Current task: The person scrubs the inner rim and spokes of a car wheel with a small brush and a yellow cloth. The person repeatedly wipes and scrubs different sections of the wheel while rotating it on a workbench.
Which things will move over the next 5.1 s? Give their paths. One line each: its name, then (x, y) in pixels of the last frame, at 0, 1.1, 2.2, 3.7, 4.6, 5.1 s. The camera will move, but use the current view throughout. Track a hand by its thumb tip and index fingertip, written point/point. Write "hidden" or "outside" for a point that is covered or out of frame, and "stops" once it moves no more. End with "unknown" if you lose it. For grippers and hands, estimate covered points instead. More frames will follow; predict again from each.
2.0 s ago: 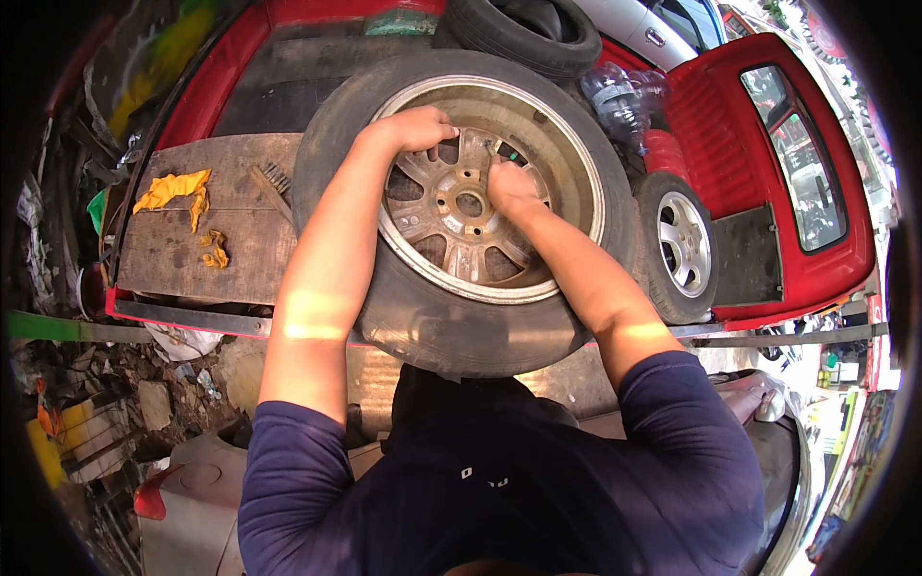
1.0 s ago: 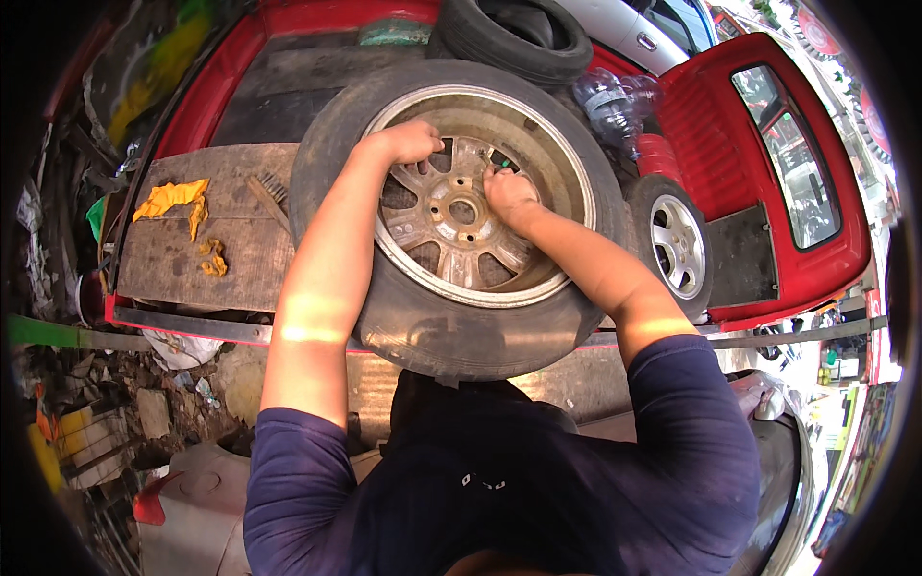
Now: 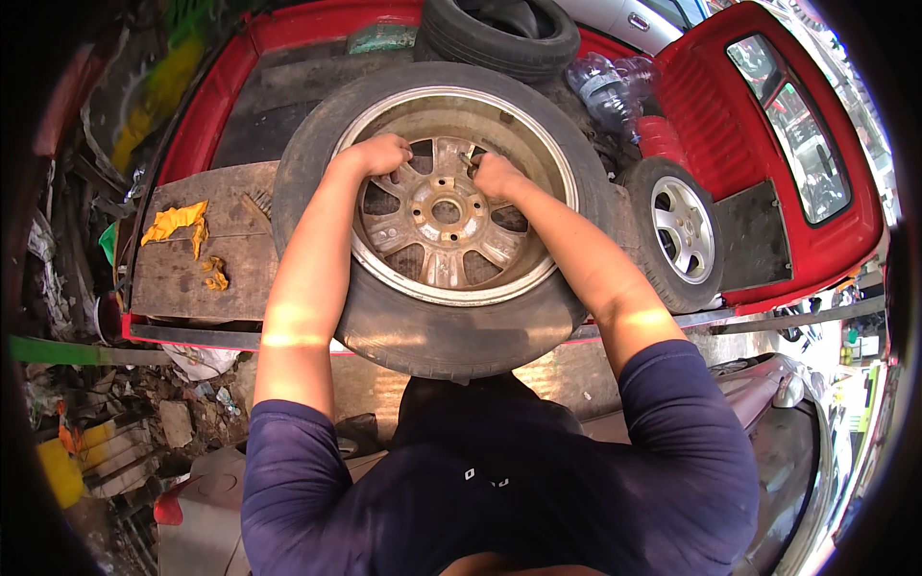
small black-handled metal brush: (471, 161) (453, 166) (456, 163) stops
left hand: (408, 155)/(408, 159) (400, 155)/(400, 162) (404, 153)/(402, 160) (395, 158)/(393, 166) (391, 161)/(384, 170) (400, 161)/(397, 160)
right hand: (480, 172)/(477, 172) (450, 168)/(449, 159) (463, 176)/(459, 167) (468, 171)/(461, 161) (463, 170)/(459, 169) (472, 174)/(464, 164)

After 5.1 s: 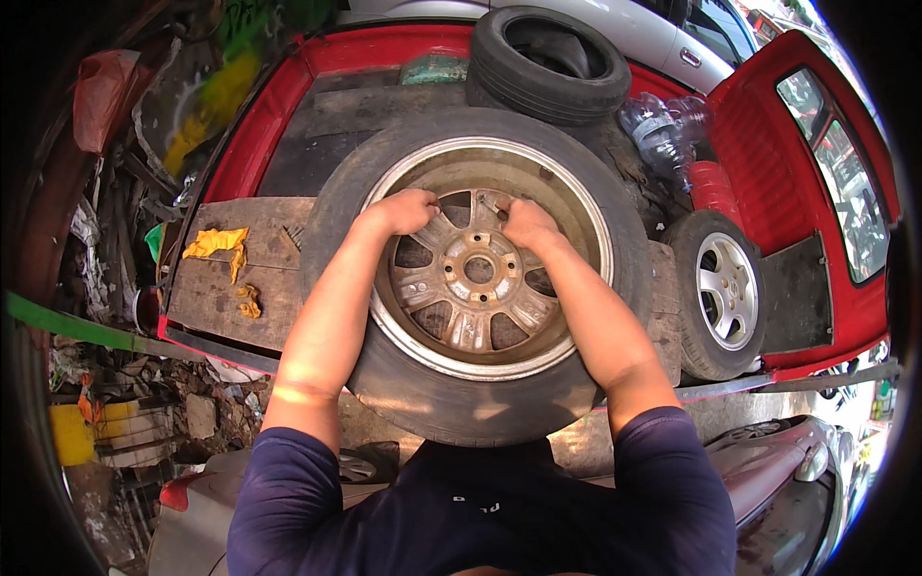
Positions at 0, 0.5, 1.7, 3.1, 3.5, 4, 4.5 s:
left hand: (437, 211)/(435, 209) (444, 207)/(443, 206) (442, 210)/(441, 208) (444, 209)/(441, 208) (445, 207)/(442, 206) (433, 171)/(440, 172) (435, 173)/(442, 172)

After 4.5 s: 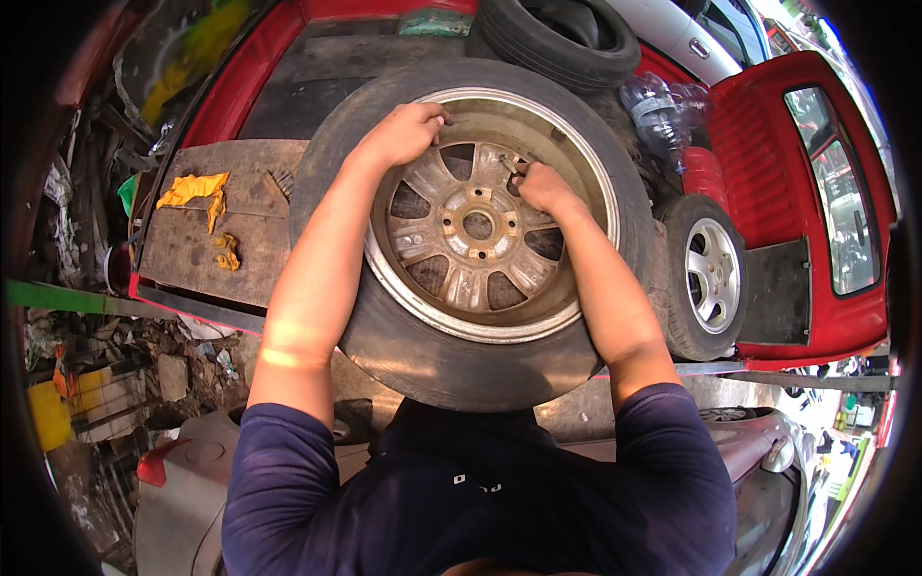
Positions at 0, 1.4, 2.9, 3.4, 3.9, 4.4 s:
small black-handled metal brush: (516, 174) (446, 195) (450, 174) (454, 172) (443, 183) (521, 161)
left hand: (442, 120)/(448, 121) (373, 85)/(357, 109) (378, 85)/(364, 108) (380, 85)/(367, 107) (382, 86)/(369, 106) (394, 84)/(377, 103)
right hand: (513, 179)/(517, 167) (454, 202)/(442, 181) (470, 199)/(446, 176) (471, 194)/(450, 170) (463, 196)/(447, 177) (531, 180)/(520, 160)

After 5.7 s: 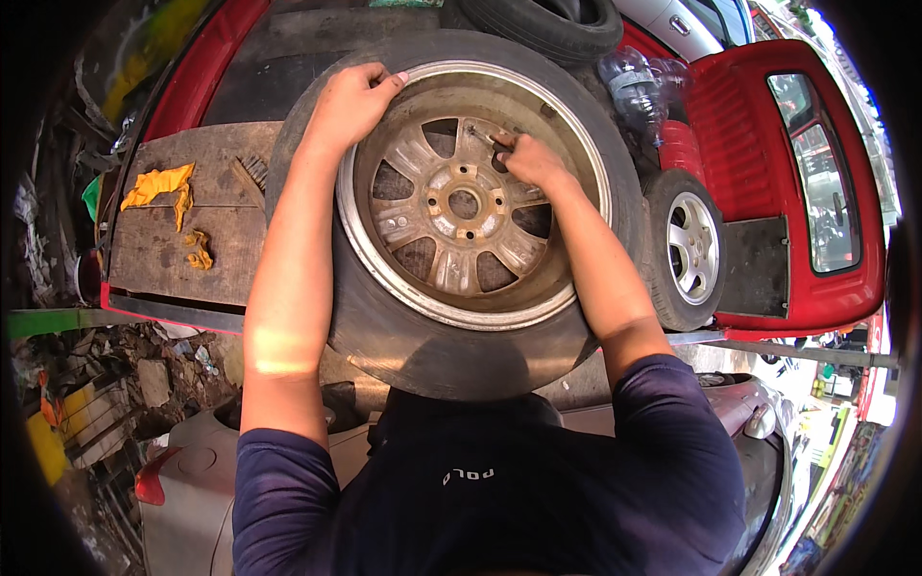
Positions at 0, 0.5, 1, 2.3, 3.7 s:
large car wheel with dirty alloy rim: (464, 206) (465, 206) (485, 208) (393, 216) (479, 215)
small black-handled metal brush: (493, 143) (536, 105) (601, 144) (210, 208) (219, 222)
small dirty yellow rag: (197, 251) (197, 251) (197, 251) (197, 251) (513, 130)
left hand: (404, 78)/(386, 91) (417, 102)/(399, 104) (357, 101)/(349, 104) (171, 300)/(163, 289) (349, 139)/(348, 114)
right hand: (503, 159)/(499, 140) (538, 125)/(533, 104) (603, 162)/(591, 140) (231, 230)/(226, 201) (512, 130)/(510, 119)

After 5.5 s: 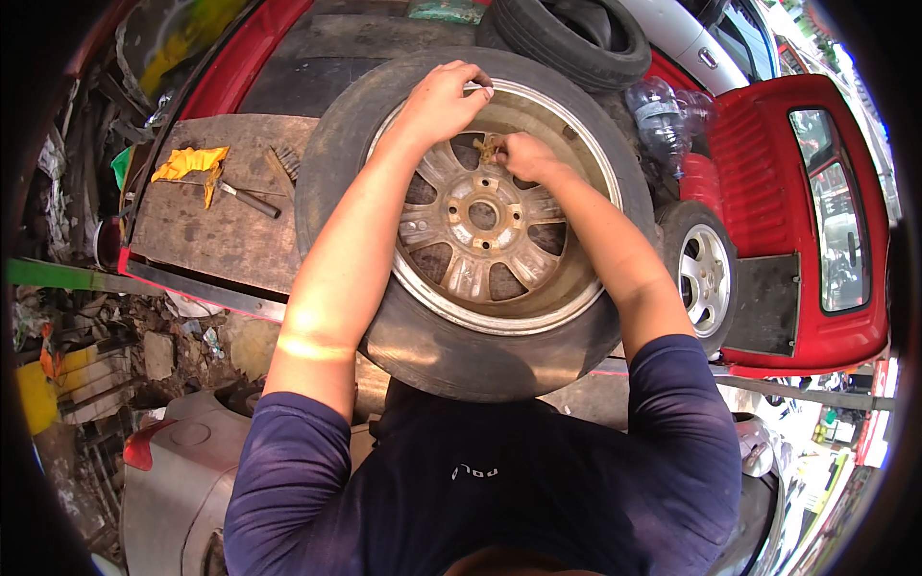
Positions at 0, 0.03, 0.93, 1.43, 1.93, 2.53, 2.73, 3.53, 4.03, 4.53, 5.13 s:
small dirty yellow rag: (490, 148) (485, 151) (444, 155) (443, 152) (454, 162) (453, 150) (449, 159) (429, 197) (466, 147) (449, 160) (462, 163)
left hand: (487, 90)/(484, 81) (487, 91)/(483, 82) (404, 58)/(394, 57) (373, 59)/(361, 63) (368, 64)/(357, 70) (367, 63)/(355, 70) (366, 61)/(356, 70) (368, 60)/(360, 67) (395, 53)/(381, 53) (400, 55)/(389, 56) (402, 56)/(392, 56)
right hand: (493, 162)/(488, 153) (489, 162)/(483, 153) (459, 164)/(458, 161) (457, 160)/(454, 154) (469, 167)/(466, 162) (468, 155)/(469, 151) (470, 157)/(467, 154) (452, 196)/(443, 192) (467, 157)/(461, 142) (458, 167)/(451, 161) (471, 163)/(459, 159)

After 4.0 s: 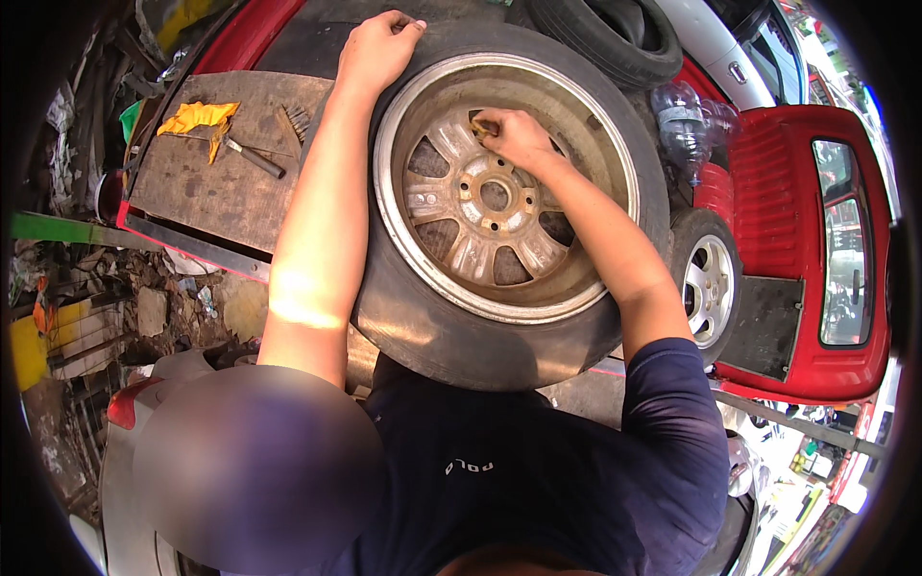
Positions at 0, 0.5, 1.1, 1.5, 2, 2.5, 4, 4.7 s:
small dirty yellow rag: (484, 130) (465, 140) (478, 145) (515, 118) (508, 142) (513, 133) (528, 144) (546, 115)
left hand: (421, 24)/(407, 23) (427, 27)/(415, 28) (429, 28)/(418, 28) (430, 29)/(417, 29) (430, 29)/(417, 29) (429, 29)/(415, 31) (474, 55)/(465, 53) (476, 54)/(465, 56)
right hand: (485, 140)/(480, 124) (474, 149)/(468, 142) (488, 146)/(475, 141) (518, 123)/(513, 114) (513, 143)/(505, 138) (516, 135)/(506, 129) (541, 135)/(541, 136) (552, 111)/(543, 102)

